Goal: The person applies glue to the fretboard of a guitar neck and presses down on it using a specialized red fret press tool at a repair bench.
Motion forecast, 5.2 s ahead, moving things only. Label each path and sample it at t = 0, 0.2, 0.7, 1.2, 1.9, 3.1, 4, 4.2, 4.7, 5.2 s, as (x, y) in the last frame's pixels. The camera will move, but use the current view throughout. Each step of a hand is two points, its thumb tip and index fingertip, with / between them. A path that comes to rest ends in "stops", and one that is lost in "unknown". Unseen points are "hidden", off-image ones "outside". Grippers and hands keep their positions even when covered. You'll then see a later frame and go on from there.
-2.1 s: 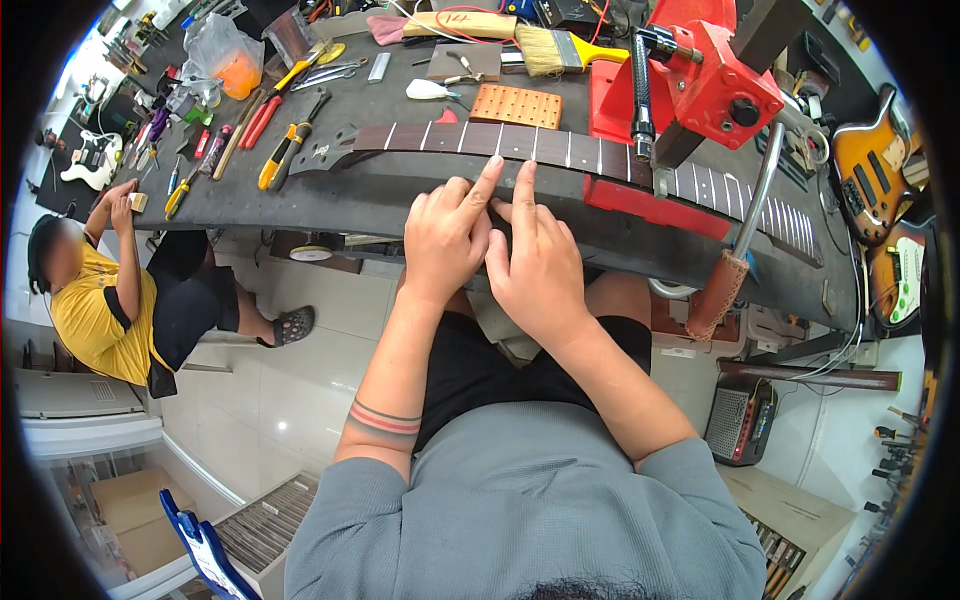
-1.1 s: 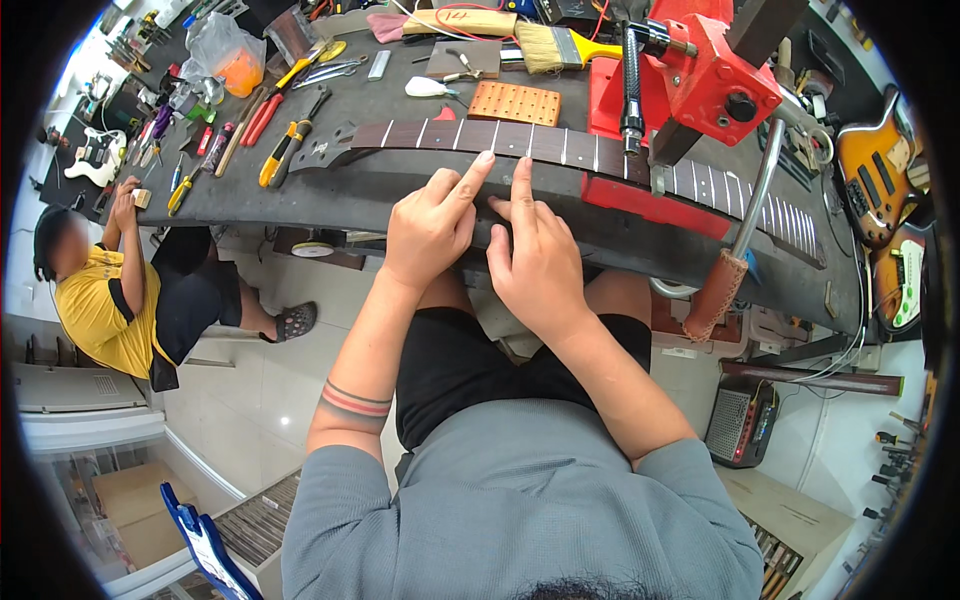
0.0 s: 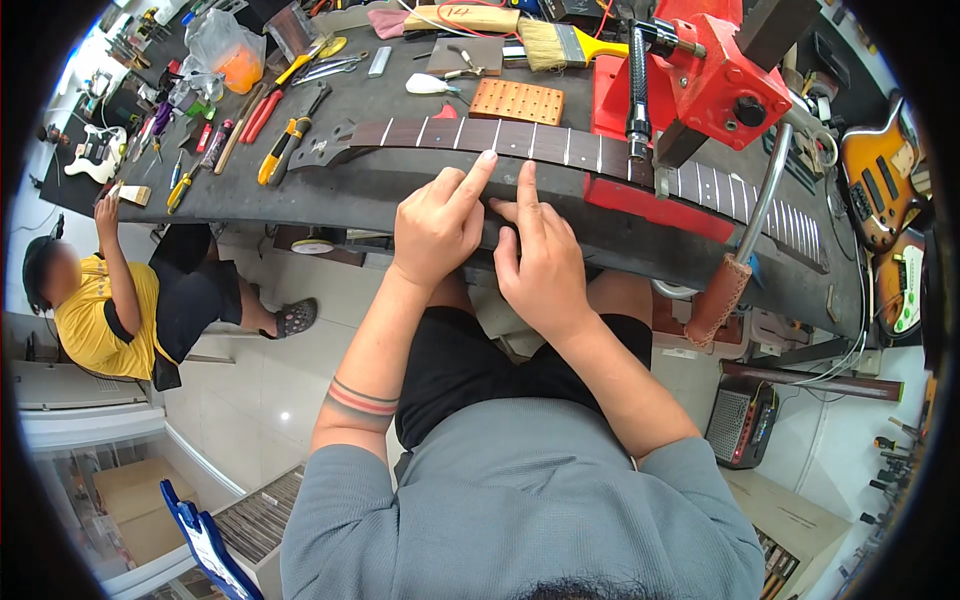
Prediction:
right hand: (504, 233)/(532, 159) (503, 231)/(534, 155) (501, 230)/(532, 155) (502, 228)/(531, 155) (530, 247)/(574, 172) (532, 238)/(568, 164) (521, 264)/(514, 221) (524, 269)/(515, 231) (538, 274)/(523, 248) (517, 219)/(515, 187)

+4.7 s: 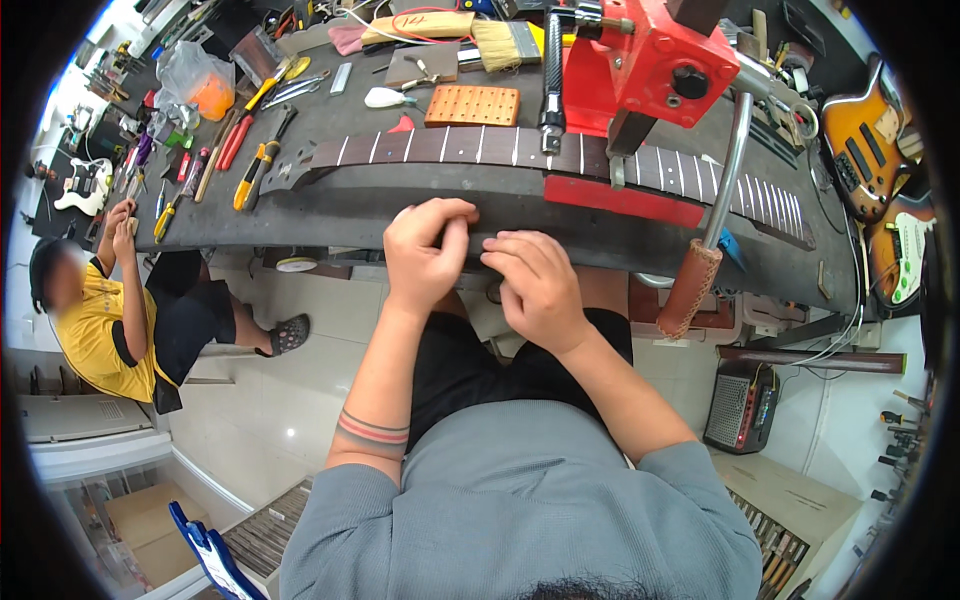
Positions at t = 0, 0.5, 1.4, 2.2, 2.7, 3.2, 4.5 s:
right hand: (507, 276)/(488, 252) (482, 223)/(477, 191) (499, 201)/(497, 187) (485, 207)/(486, 190) (487, 209)/(489, 191) (516, 213)/(502, 178) (512, 213)/(501, 188)

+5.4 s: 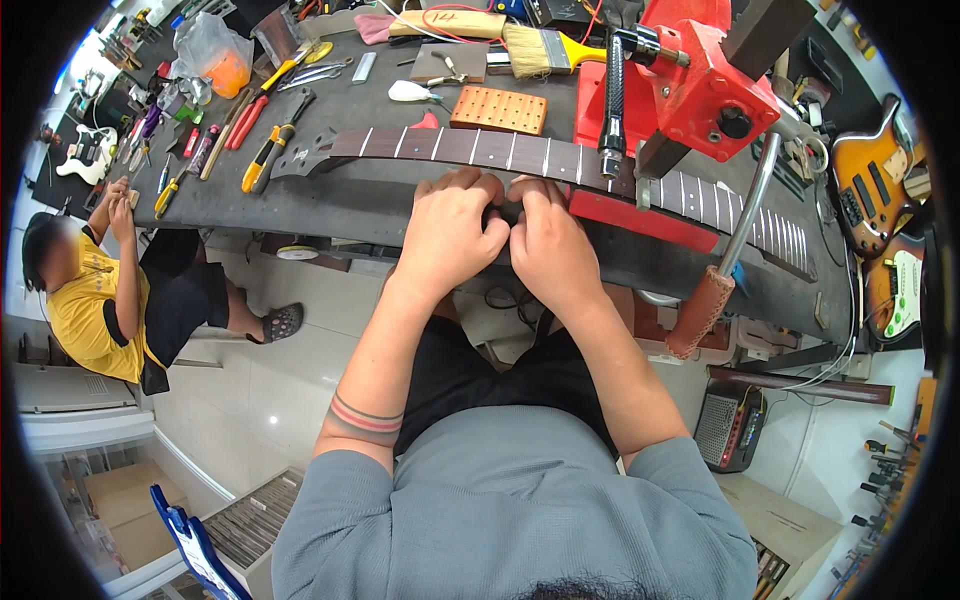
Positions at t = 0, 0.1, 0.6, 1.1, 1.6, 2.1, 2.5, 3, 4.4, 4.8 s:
left hand: (490, 216)/(490, 199) (491, 215)/(491, 199) (492, 214)/(495, 198) (487, 210)/(489, 198) (489, 214)/(487, 203) (470, 203)/(467, 201) (468, 197)/(466, 198) (467, 194)/(466, 196) (494, 211)/(471, 224) (492, 210)/(471, 224)
right hand: (525, 221)/(517, 195) (524, 223)/(519, 197) (523, 223)/(521, 197) (525, 222)/(519, 194) (521, 224)/(522, 197) (508, 214)/(507, 195) (503, 209)/(501, 200) (508, 205)/(513, 194) (603, 352)/(599, 341) (579, 347)/(581, 326)

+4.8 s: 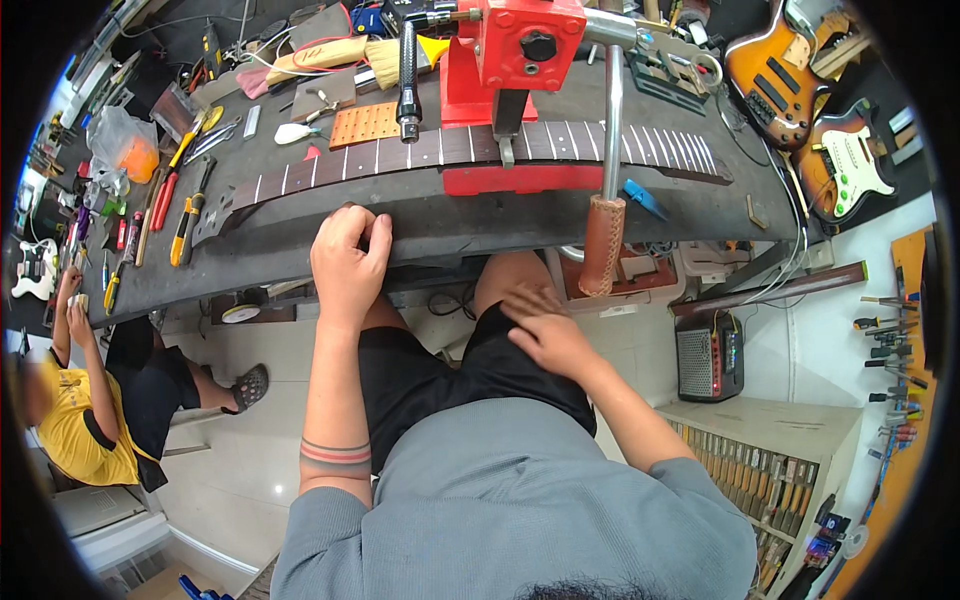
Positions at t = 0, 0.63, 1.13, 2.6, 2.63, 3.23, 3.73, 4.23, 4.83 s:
guitar neck with dark fretboard: (450, 147) (450, 147) (450, 147) (463, 157) (465, 157) (476, 160) (444, 167) (427, 170) (437, 166)
steel press lever with leather grip: (610, 183) (610, 183) (612, 173) (614, 56) (615, 56) hidden hidden hidden hidden
black press locking handle: (408, 81) (408, 81) (386, 112) (423, 72) stops
left hand: (385, 219)/(369, 237) (415, 150)/(400, 94) (399, 67)/(407, 35) (395, 189)/(395, 123) (395, 189)/(397, 123) (394, 182)/(393, 145) (359, 197)/(367, 145) (174, 273)/(157, 244) (179, 245)/(166, 213)
right hand: (518, 323)/(514, 303) (622, 234)/(630, 195) (576, 190)/(584, 189) (619, 43)/(587, 46) (618, 57)/(588, 60) (576, 177)/(584, 133) (555, 184)/(565, 130) (564, 187)/(568, 129) (568, 191)/(567, 123)

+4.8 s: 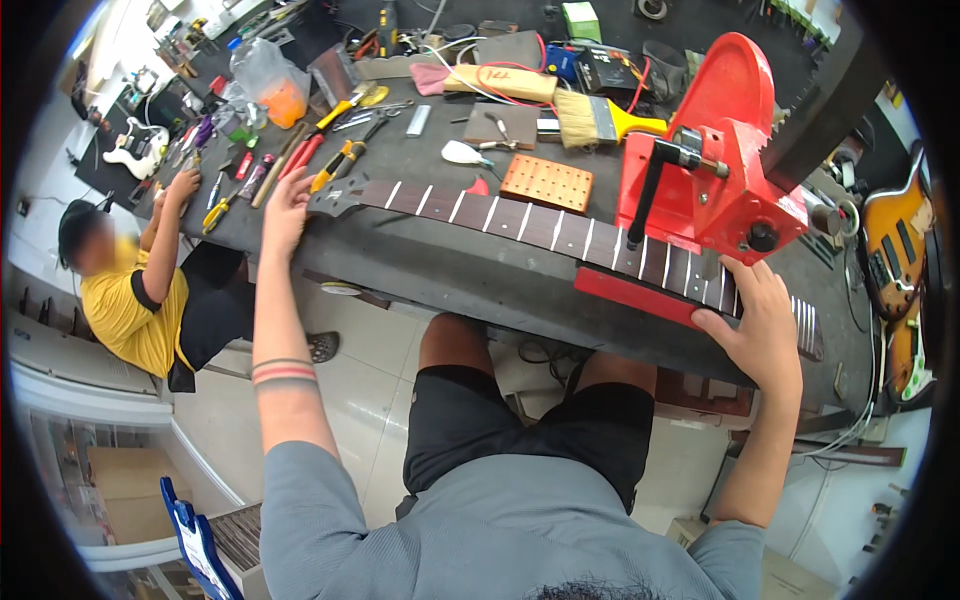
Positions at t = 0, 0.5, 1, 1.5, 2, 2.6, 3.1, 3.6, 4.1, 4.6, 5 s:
guitar neck with dark fretboard: (593, 242) (611, 248) (603, 258) (616, 266) (607, 266) (629, 271) (626, 274) (630, 277) stops
white glue bottle with blue nozzle: (462, 153) (462, 153) (462, 153) (447, 149) (479, 234) (580, 274) (581, 262) (601, 265) stops
left hand: (309, 202)/(305, 167) (493, 236)/(496, 170) (475, 159)/(479, 130) (433, 165)/(447, 138) (488, 258)/(469, 203) (592, 295)/(574, 251) (598, 280)/(572, 237) (618, 282)/(597, 241) (617, 277)/(598, 242) stops
right hand: (703, 322)/(726, 258) (698, 315)/(726, 263) (699, 317)/(724, 258) (695, 317)/(723, 265) (687, 318)/(716, 264) stops

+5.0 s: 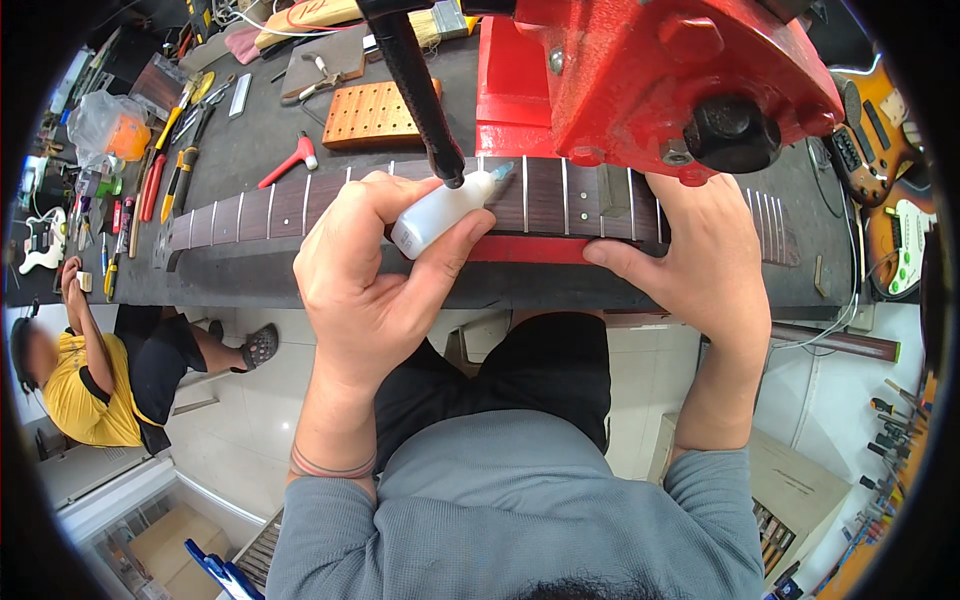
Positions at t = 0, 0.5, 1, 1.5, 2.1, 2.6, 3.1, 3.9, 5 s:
guitar neck with dark fretboard: (518, 202) (519, 201) (462, 186) (491, 157) stops
white glue bottle with blue nozzle: (442, 213) (443, 216) (337, 307) (340, 340) (545, 393) (620, 369) (630, 366) stops
small blue cutter tool: hidden hidden hidden hidden (705, 253) (660, 393) stops
left hand: (481, 224)/(431, 194) (478, 226)/(428, 194) (334, 326)/(325, 283) (342, 367)/(341, 309) (545, 420)/(556, 382) (624, 387)/(627, 353) (637, 379)/(635, 349) stops
right hand: (599, 247)/(642, 175) (598, 246)/(642, 176) (609, 241)/(636, 155) (634, 254)/(657, 191) (704, 270)/(724, 255) (645, 387)/(653, 375) (645, 395)/(655, 363) (645, 394)/(652, 350) (643, 395)/(649, 348)

